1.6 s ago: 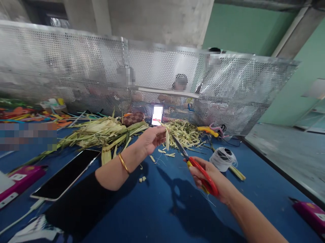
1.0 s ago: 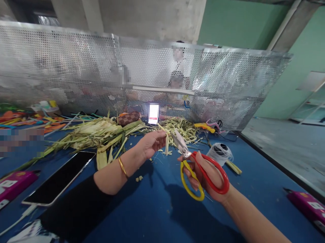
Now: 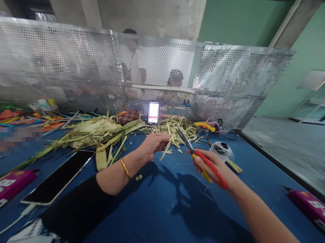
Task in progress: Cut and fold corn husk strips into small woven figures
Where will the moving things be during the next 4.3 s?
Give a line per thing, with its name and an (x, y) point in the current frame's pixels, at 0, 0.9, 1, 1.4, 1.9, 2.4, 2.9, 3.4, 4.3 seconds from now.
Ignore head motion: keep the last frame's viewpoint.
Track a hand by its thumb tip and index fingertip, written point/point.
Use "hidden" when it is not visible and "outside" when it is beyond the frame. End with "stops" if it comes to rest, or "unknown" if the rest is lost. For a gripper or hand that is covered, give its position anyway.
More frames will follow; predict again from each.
red and yellow scissors: (201, 161) (201, 166) (201, 166) (204, 159) (203, 159) (196, 171) (196, 168) stops
small folded pale husk strip: (167, 144) (169, 148) (169, 148) (171, 146) (172, 141) (168, 134) (175, 131) (172, 133) (169, 134)
left hand: (172, 137)/(170, 138) (175, 142)/(174, 143) (176, 142)/(174, 143) (177, 137)/(174, 141) (171, 133)/(169, 133) (162, 126)/(160, 128) (171, 134)/(169, 132) (170, 133)/(169, 130) (170, 135)/(171, 130)
right hand: (191, 158)/(188, 157) (186, 162)/(189, 167) (186, 162)/(189, 168) (190, 157)/(189, 152) (191, 163)/(190, 150) (184, 171)/(183, 161) (186, 162)/(186, 152) (187, 163)/(188, 151) (190, 162)/(187, 152)

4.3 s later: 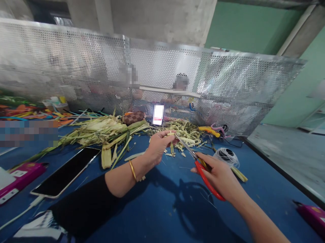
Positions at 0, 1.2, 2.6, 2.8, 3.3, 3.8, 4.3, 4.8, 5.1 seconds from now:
red and yellow scissors: (203, 172) (197, 176) (174, 217) stops
small folded pale husk strip: (175, 136) (172, 135) (177, 168) (176, 171) (169, 173) (176, 168) (177, 165) (172, 164) (170, 165)
left hand: (175, 137)/(177, 133) (176, 134)/(173, 133) (182, 170)/(177, 173) (178, 170)/(174, 174) (176, 166)/(171, 170) (179, 166)/(177, 167) (180, 167)/(176, 170) (176, 162)/(174, 165) (170, 154)/(170, 157)
right hand: (194, 166)/(191, 156) (190, 172)/(191, 164) (172, 172)/(173, 179) (170, 175)/(174, 185) (169, 176)/(170, 186) (174, 171)/(172, 179) (173, 172)/(171, 179) (171, 175)/(172, 183) (169, 176)/(173, 185)

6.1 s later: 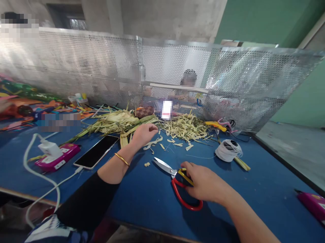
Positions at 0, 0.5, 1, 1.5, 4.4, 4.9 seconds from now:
red and yellow scissors: (181, 181) (181, 163) (171, 146) (166, 152) (179, 155) (184, 154)
broad green corn husk: hidden hidden hidden hidden (150, 113) (150, 134)
left hand: (157, 132)/(158, 132) (144, 126)/(145, 128) (123, 125)/(126, 127) (103, 110)/(108, 107) (148, 122)/(147, 122) (158, 129)/(160, 131)
right hand: (190, 188)/(180, 170) (186, 172)/(178, 156) (172, 147)/(170, 144) (170, 153)/(166, 150) (184, 159)/(183, 154) (187, 156)/(187, 154)

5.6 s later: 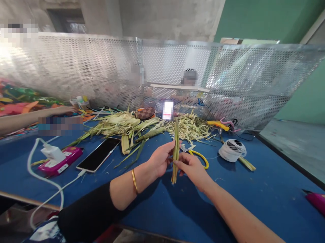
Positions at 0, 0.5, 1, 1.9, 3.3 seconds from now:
broad green corn husk: (176, 153) (178, 152) (179, 152) (182, 155) (178, 140)
left hand: (177, 142)/(180, 145) (182, 147)/(179, 154) (182, 146)/(178, 156) (182, 159)/(183, 159) (178, 152)/(176, 158)
right hand: (172, 161)/(174, 163) (178, 156)/(182, 162) (177, 156)/(183, 164) (184, 151)/(187, 161) (184, 157)/(184, 158)

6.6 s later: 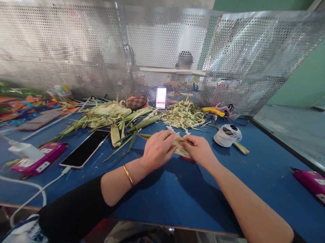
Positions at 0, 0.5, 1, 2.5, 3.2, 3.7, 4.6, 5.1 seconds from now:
red and yellow scissors: (188, 157) (188, 157) (188, 157) (188, 157) (184, 147) (187, 145) (190, 145) (186, 147)
broad green corn husk: (174, 144) (171, 143) (169, 145) (166, 144) (158, 134) (153, 129) (160, 122) (160, 123)
left hand: (177, 145)/(179, 139) (172, 138)/(170, 142) (167, 135)/(170, 139) (164, 134)/(162, 142) (160, 126)/(156, 130) (150, 120)/(149, 127) (157, 114)/(155, 120) (157, 115)/(157, 122)
right hand: (181, 143)/(180, 148) (178, 140)/(180, 139) (174, 148)/(176, 146) (172, 149)/(173, 145) (190, 153)/(188, 142) (190, 152)/(188, 138) (177, 141)/(179, 138) (173, 140)/(176, 144)

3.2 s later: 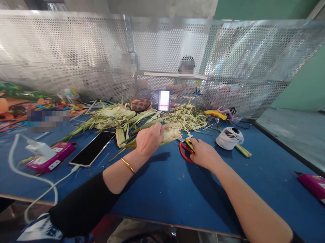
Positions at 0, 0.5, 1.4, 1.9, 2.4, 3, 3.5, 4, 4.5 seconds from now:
red and yellow scissors: (186, 148) (189, 147) (193, 146) (189, 148) (189, 148) (192, 147) (196, 143) (195, 152) (198, 153)
broad green corn husk: (161, 136) (157, 130) (163, 124) (164, 125) (164, 126) (167, 128) (168, 129) (175, 142) (179, 148)
left hand: (163, 127)/(159, 131) (154, 122)/(153, 129) (161, 117)/(159, 122) (161, 118)/(160, 124) (161, 118)/(160, 124) (165, 121)/(164, 128) (166, 120)/(165, 128) (179, 130)/(179, 132) (185, 139)/(190, 144)
right hand: (193, 155)/(190, 144) (192, 153)/(191, 140) (180, 142)/(182, 139) (176, 141)/(179, 145) (177, 142)/(180, 144) (180, 142)/(182, 144) (185, 137)/(189, 137) (194, 144)/(194, 144) (190, 136)/(190, 137)

